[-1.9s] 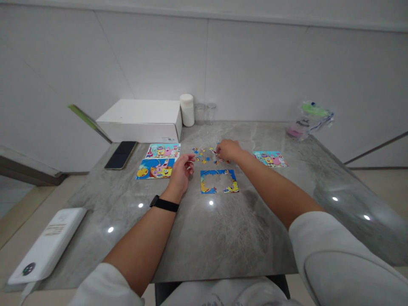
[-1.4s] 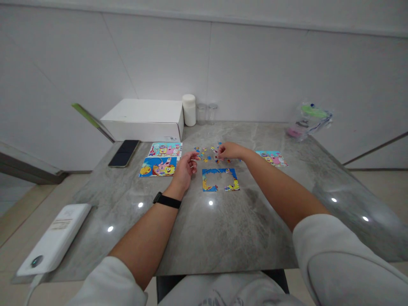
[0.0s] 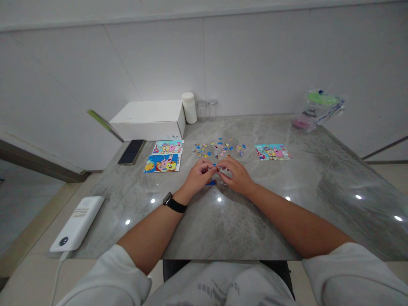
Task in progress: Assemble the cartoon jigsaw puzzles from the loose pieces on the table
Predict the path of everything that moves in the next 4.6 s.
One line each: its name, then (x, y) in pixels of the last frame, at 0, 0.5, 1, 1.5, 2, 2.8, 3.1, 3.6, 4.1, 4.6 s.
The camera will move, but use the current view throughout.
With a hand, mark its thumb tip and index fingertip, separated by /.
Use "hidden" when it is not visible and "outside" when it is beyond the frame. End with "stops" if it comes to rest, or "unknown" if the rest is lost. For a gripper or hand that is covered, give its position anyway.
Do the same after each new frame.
small jigsaw edge piece: (217, 170) (226, 167) (216, 183) (216, 183) (221, 182) stops
left hand: (217, 168)/(215, 173) (207, 168)/(209, 163) (210, 187)/(212, 184) (212, 187)/(218, 187) (212, 187)/(219, 184) (212, 187)/(220, 185) (213, 186)/(220, 185) (214, 187)/(220, 185) (213, 187)/(220, 185) (199, 174)/(205, 168)
right hand: (219, 173)/(214, 169) (227, 169)/(226, 166) (220, 184)/(219, 183) (219, 185)/(218, 185) (228, 179)/(224, 179) (230, 184)/(228, 182) (230, 184)/(229, 181) (230, 184)/(229, 181) (230, 184)/(229, 181) (235, 173)/(231, 171)

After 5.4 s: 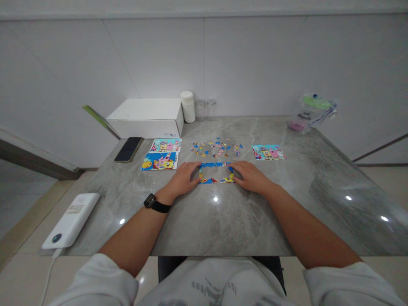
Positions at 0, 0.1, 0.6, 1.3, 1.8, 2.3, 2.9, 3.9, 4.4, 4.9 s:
left hand: (200, 179)/(203, 165) (200, 179)/(203, 165) (201, 180)/(203, 173) (200, 180)/(201, 176) (200, 178)/(201, 177) (200, 179)/(201, 177) (202, 182)/(201, 178) (202, 182)/(203, 170) (196, 169)/(197, 164) (192, 164)/(194, 165)
right hand: (234, 178)/(227, 167) (233, 178)/(227, 168) (233, 178)/(227, 168) (233, 178)/(226, 169) (233, 177)/(226, 169) (233, 178)/(226, 169) (232, 179)/(226, 169) (232, 175)/(227, 163) (234, 171)/(230, 155) (234, 169)/(229, 158)

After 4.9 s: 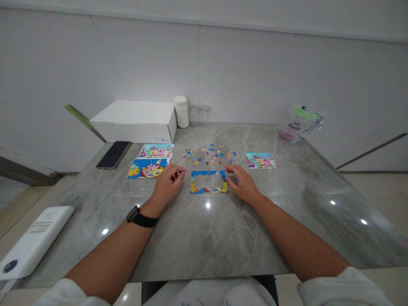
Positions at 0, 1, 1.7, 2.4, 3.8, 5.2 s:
right hand: (227, 178)/(222, 166) (255, 145)/(253, 139) (233, 152)/(231, 160) (234, 151)/(230, 155) (214, 159)/(211, 162) (218, 159)/(218, 158)

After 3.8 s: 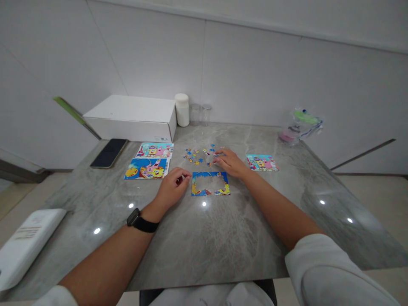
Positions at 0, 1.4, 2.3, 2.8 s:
small colorful jigsaw piece: hidden (220, 158) (220, 159) (219, 176)
left hand: (188, 177)/(191, 179) (190, 178)/(192, 179) (191, 180)/(193, 181) (207, 176)/(207, 174)
right hand: (217, 160)/(212, 163) (219, 160)/(219, 159) (219, 162)/(220, 161) (219, 177)/(217, 177)

